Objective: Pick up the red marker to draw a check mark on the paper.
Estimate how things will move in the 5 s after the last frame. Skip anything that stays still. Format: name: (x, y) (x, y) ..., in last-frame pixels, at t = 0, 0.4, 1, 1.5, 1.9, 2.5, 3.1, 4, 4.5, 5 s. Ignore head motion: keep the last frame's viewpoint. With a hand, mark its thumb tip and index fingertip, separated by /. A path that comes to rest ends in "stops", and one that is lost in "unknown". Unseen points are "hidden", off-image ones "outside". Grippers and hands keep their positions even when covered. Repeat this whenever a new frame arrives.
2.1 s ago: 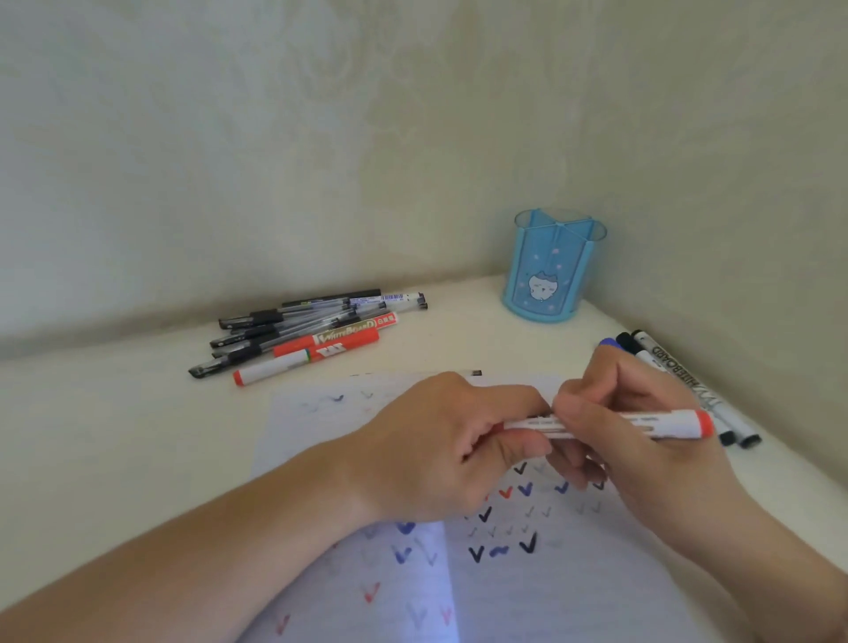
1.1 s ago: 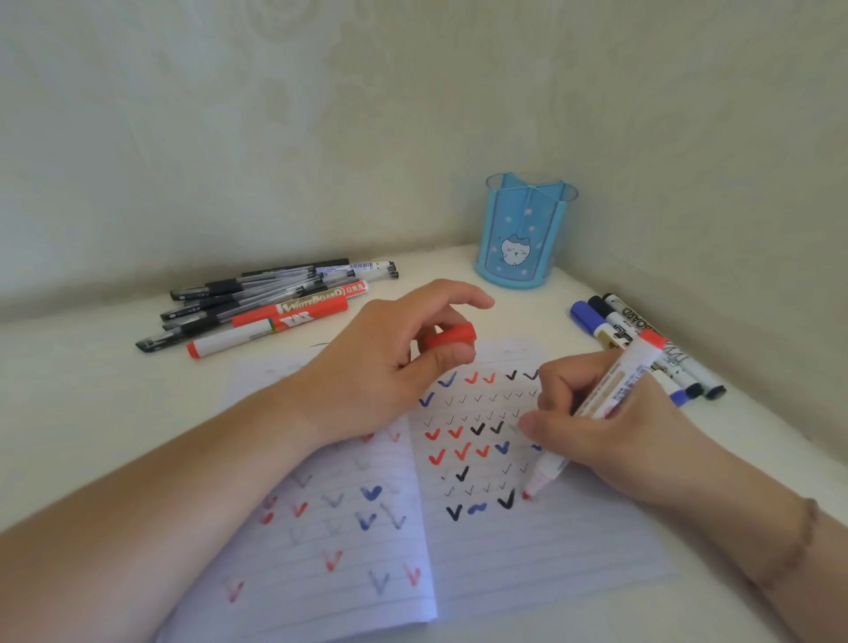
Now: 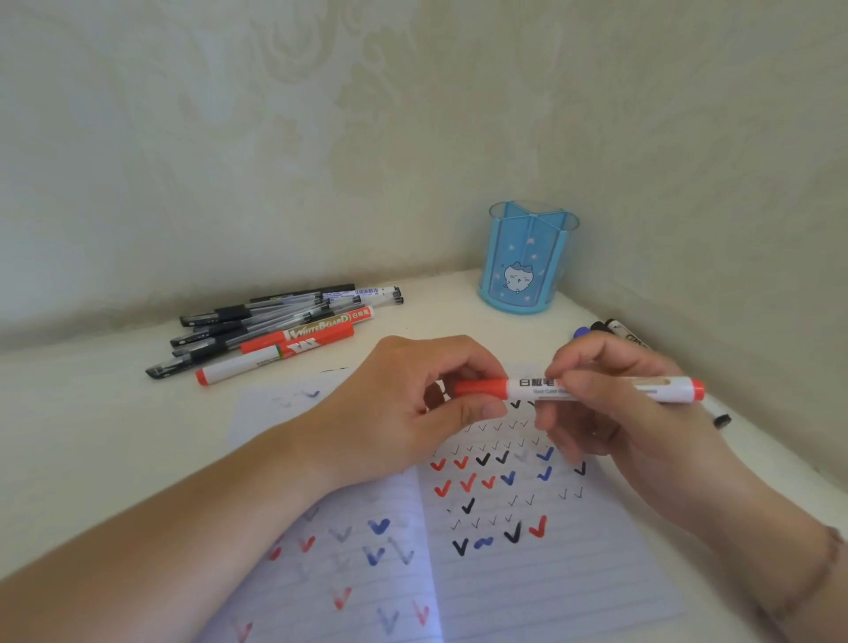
slim white marker with red cap: (579, 388) (577, 399) (637, 332) (655, 340) (654, 352) (690, 348) (690, 348) (690, 348) (690, 348) hidden
red and white patterned marker: (276, 353) (276, 353) (276, 353) (271, 352) (274, 352) (461, 295) (548, 361) (647, 422) (633, 425) (624, 368)
left hand: (504, 400)/(506, 382) (494, 401)/(498, 401) (485, 373)/(478, 315) (349, 320)/(334, 310) (346, 324)/(341, 315) (402, 248)/(401, 230) (505, 379)/(505, 378) (455, 343)/(476, 330) (471, 385)/(489, 338) (483, 375)/(476, 352)
right hand: (557, 380)/(569, 389) (560, 377)/(587, 409) (656, 360)/(595, 321) (643, 374)/(631, 365) (634, 367)/(632, 354) (526, 393)/(520, 322) (554, 374)/(558, 368) (577, 436)/(632, 448) (571, 440)/(627, 450) (627, 371)/(599, 365)

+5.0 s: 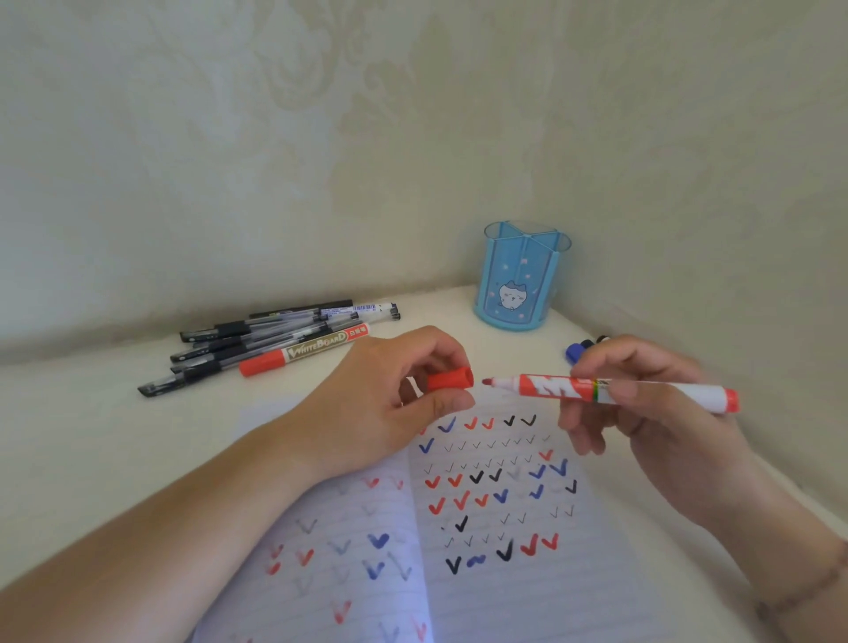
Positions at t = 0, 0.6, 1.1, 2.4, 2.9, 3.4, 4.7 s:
red and white patterned marker: (610, 391) (565, 405) (569, 370) (654, 385) stops
red whiteboard marker with gold label: (305, 349) (305, 349) (305, 349) (472, 396) (534, 444) (651, 399) (705, 474)
left hand: (476, 394)/(470, 372) (479, 401)/(494, 393) (477, 383)/(469, 274) (488, 405)/(487, 375) (510, 437)/(486, 435) (457, 386)/(470, 370) (476, 435)/(490, 389)
right hand: (614, 394)/(587, 387) (576, 385)/(559, 397) (606, 377)/(546, 356) (508, 470)/(524, 367) unknown

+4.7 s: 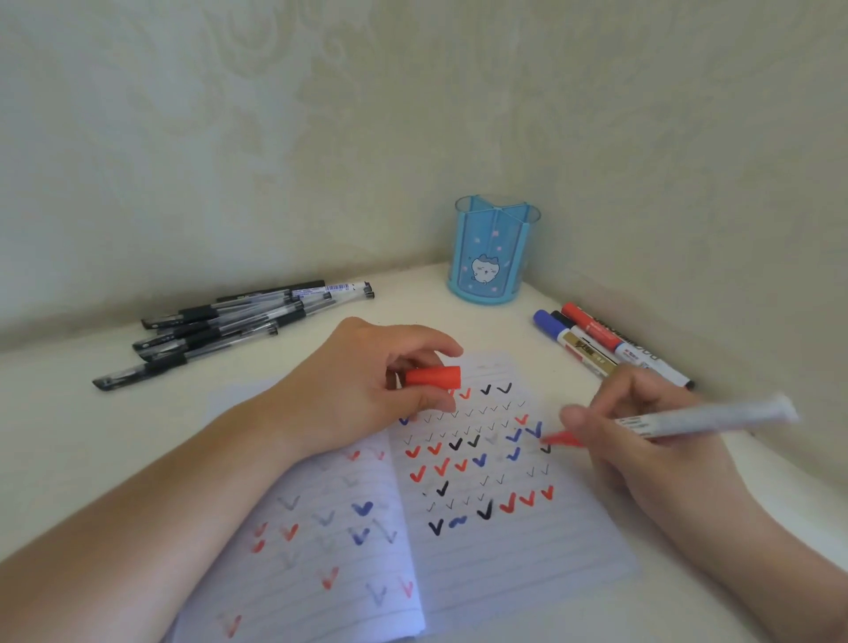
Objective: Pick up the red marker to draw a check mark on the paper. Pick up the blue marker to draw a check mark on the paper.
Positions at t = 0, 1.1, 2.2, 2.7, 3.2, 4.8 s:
red whiteboard marker with gold label: (669, 423) (577, 456) (623, 329) (613, 330) stops
white marker with blue cap and blue print: (322, 292) (322, 292) (322, 292) (322, 292) (309, 290) (571, 417)
left hand: (454, 405)/(467, 359) (514, 430)/(515, 433) (291, 301)/(283, 285) (178, 267)/(207, 225) (180, 242)/(202, 209) (479, 404)/(495, 401)
right hand: (547, 413)/(608, 436) (558, 455)/(554, 439) (645, 345)/(650, 374) (368, 267)/(366, 261) (334, 272)/(338, 268) unknown

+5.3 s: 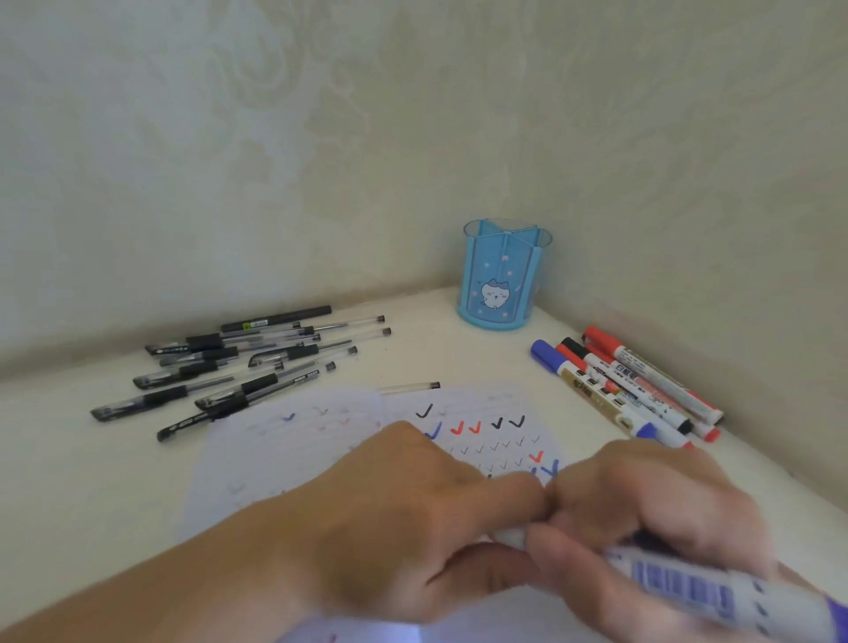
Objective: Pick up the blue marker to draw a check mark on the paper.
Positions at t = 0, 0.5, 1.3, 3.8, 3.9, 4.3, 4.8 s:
white marker with blue cap and blue print: (669, 579) (682, 389) (697, 477) hidden hidden (672, 349) (629, 362)
left hand: (540, 562)/(529, 526) (462, 442)/(439, 408) (466, 443)/(441, 410) unknown
right hand: (505, 534)/(550, 557) (579, 394)/(627, 413) (611, 482)/(682, 512) unknown

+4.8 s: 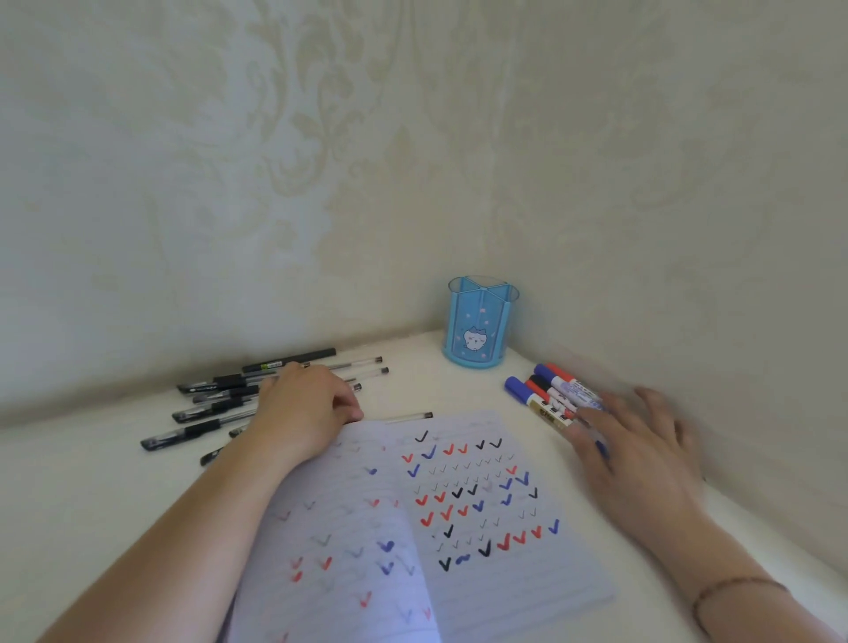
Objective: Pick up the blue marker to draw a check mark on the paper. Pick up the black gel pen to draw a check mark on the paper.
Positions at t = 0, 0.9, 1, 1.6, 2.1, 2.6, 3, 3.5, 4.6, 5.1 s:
black gel pen with clear barrel: (305, 403) (480, 415) (482, 425) (527, 400) (486, 452) (513, 405) (464, 403) outside hidden hidden
open lined notebook with check marks: (411, 528) (411, 528) (411, 524) (410, 500) (412, 498) (414, 495) (409, 488) stops
left hand: (361, 399)/(363, 406) (443, 423)/(447, 425) (457, 457)/(451, 448) (411, 532)/(430, 466) (417, 504)/(408, 465) (419, 480)/(408, 452) (303, 460)/(296, 445) outside (204, 423)/(220, 403) (191, 384)/(206, 382)
right hand: (579, 429)/(584, 425) (437, 402)/(454, 410) (443, 405)/(455, 419) (464, 396)/(485, 424) (441, 476)/(477, 476) (448, 402)/(474, 421) (443, 391)/(466, 387) outside (412, 434)/(415, 440) (442, 420)/(442, 429)

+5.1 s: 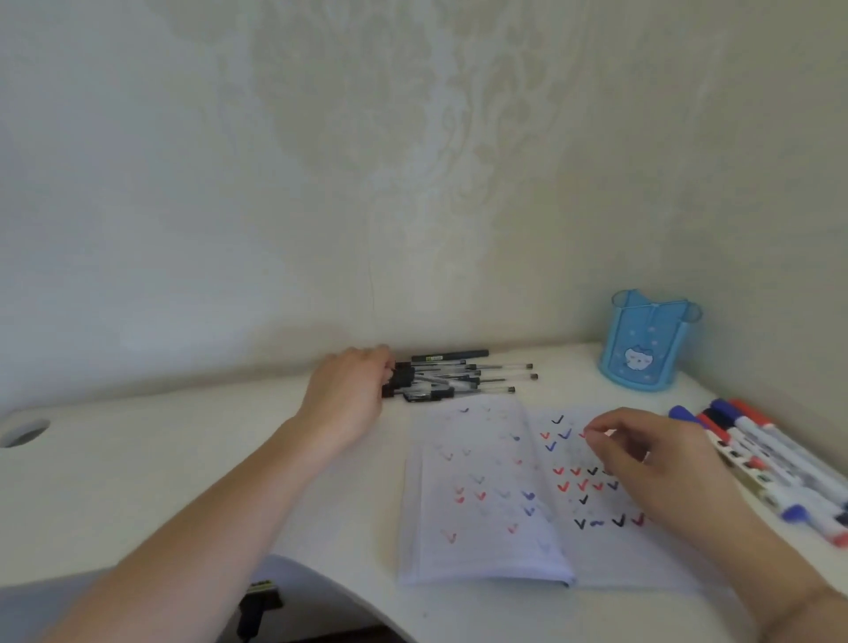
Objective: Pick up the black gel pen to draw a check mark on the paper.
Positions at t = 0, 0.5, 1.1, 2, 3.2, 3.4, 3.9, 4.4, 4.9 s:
black gel pen with clear barrel: (395, 383) (660, 425) (701, 402) (668, 499) (679, 464) (657, 462) (649, 467) (602, 419) (738, 423)
left hand: (377, 368)/(386, 368) (610, 424)/(584, 432) (535, 423)/(532, 434) (539, 463)/(539, 447) (560, 433)/(567, 423) (566, 438)/(572, 429) (569, 438)/(574, 451) (552, 406)/(560, 413) (490, 375)/(492, 362)
right hand: (588, 437)/(587, 446) (641, 376)/(658, 442) (652, 363)/(624, 398) (590, 500)/(637, 524) (646, 448)/(642, 446) (606, 448)/(621, 446) (621, 452)/(623, 467) (635, 435)/(638, 423) (747, 427)/(749, 434)

